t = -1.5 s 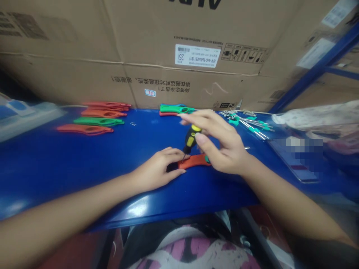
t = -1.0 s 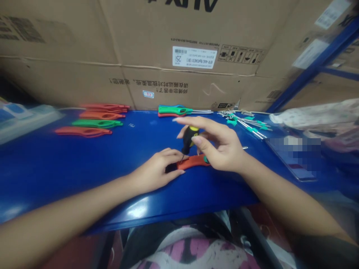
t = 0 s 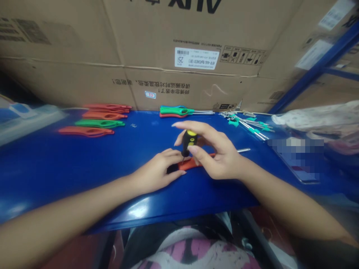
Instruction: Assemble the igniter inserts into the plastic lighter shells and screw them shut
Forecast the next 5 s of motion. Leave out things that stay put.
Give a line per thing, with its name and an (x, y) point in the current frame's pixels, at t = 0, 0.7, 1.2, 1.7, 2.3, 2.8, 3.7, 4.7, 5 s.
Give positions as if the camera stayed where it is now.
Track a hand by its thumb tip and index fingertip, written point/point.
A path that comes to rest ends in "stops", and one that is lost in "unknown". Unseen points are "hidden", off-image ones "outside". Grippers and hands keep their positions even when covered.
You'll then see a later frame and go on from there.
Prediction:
black and yellow screwdriver: (188, 143) (188, 141) (187, 145) (189, 145) (191, 143) (234, 107) (232, 128) stops
orange lighter with metal nozzle: (196, 161) (201, 161) (199, 161) (200, 162) (201, 164) (194, 157) (185, 122) (182, 119) (182, 119)
left hand: (186, 171)/(191, 165) (187, 171)/(193, 162) (186, 171)/(192, 163) (187, 171)/(192, 162) (188, 171)/(193, 162) (173, 162)/(179, 152) (170, 125)/(169, 122) (152, 118)/(149, 116) (117, 129)/(108, 125)
right hand: (191, 149)/(176, 129) (192, 142)/(178, 125) (195, 144)/(174, 132) (194, 145)/(179, 133) (191, 147)/(180, 136) (227, 113)/(227, 109) (233, 136)/(227, 132) (232, 134)/(226, 130) (230, 134)/(226, 130)

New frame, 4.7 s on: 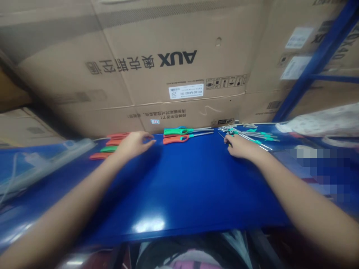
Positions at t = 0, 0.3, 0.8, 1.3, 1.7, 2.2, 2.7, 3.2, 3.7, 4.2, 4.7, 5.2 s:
orange lighter shell half: (101, 155) (101, 155) (113, 158) (163, 170) (173, 176) (184, 164) (183, 159) (184, 160) (189, 156) (188, 177) (188, 177) (184, 170)
orange lighter shell half: (101, 158) (101, 158) (112, 160) (162, 172) (173, 178) (184, 167) (183, 163) (183, 165) (184, 164) (184, 162) (184, 161) (182, 159)
left hand: (155, 141)/(153, 139) (129, 153)/(123, 150) (123, 161)/(115, 162) (178, 169)/(168, 179) (184, 178)/(183, 180) (179, 170)/(180, 160) (179, 169)/(180, 159) (178, 167)/(179, 158) (178, 169)/(179, 157) (177, 165)/(179, 159) (180, 173)/(186, 164) (177, 165)/(178, 164)
right hand: (230, 147)/(225, 144) (228, 148)/(226, 144) (225, 147)/(225, 144) (209, 155)/(206, 145) (187, 183)/(185, 182) (200, 170)/(207, 166) (200, 158)/(200, 159) (199, 164)/(201, 165) (202, 154)/(203, 157) (200, 170)/(210, 169) (198, 168)/(197, 166) (196, 165)/(194, 164)

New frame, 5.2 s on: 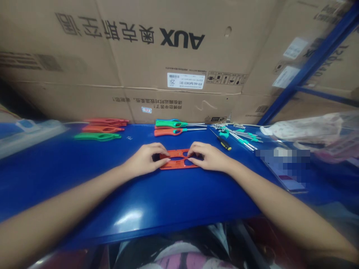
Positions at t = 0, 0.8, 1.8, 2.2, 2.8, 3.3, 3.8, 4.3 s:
igniter insert with thin wires: hidden hidden hidden hidden hidden hidden (241, 126) (213, 120)
left hand: (171, 159)/(171, 158) (173, 169)/(181, 159) (173, 169)/(180, 161) (172, 169)/(178, 162) (173, 169)/(179, 162) (173, 169)/(178, 163) (173, 169)/(178, 163) (168, 168)/(174, 162)
right hand: (190, 160)/(188, 159) (190, 157)/(187, 156) (235, 139)/(234, 134) (237, 135)/(236, 130) (236, 136)/(239, 134) (245, 137)/(244, 136) (244, 131)/(243, 127) (218, 126)/(217, 127)

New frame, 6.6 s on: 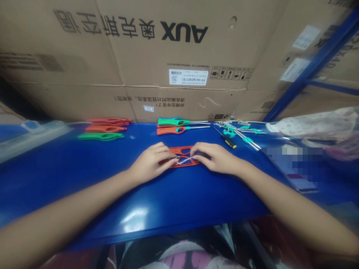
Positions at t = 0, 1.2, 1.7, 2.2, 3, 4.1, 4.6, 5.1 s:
right hand: (195, 158)/(191, 157) (199, 161)/(189, 155) (201, 159)/(199, 161) (202, 163)/(199, 162) (201, 163)/(203, 162) (196, 159)/(201, 162) stops

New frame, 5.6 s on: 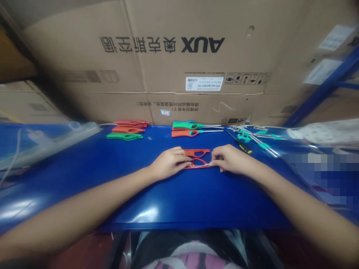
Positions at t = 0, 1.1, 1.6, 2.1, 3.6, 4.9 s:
left hand: (191, 164)/(194, 162) (190, 164)/(193, 161) (191, 164)/(193, 162) (191, 164)/(193, 162) (190, 164)/(186, 165) (192, 168)/(195, 166)
right hand: (209, 164)/(216, 166) (206, 166)/(205, 166) (204, 167)/(202, 168) (205, 168)/(203, 168) (206, 168)/(207, 168) (213, 160)/(214, 162)

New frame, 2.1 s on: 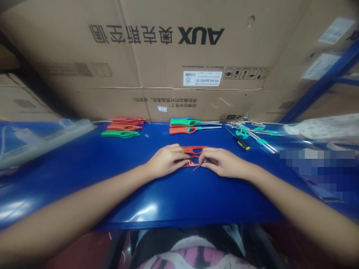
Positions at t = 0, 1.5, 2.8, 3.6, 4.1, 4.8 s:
left hand: (189, 162)/(191, 160) (188, 161)/(184, 162) (190, 165)/(194, 163) (189, 164)/(195, 157) (192, 168)/(197, 168) (192, 169)/(196, 169)
right hand: (203, 165)/(201, 165) (204, 165)/(205, 165) (211, 157)/(212, 158) (208, 166)/(205, 161) (200, 164)/(202, 163) (204, 166)/(203, 167)

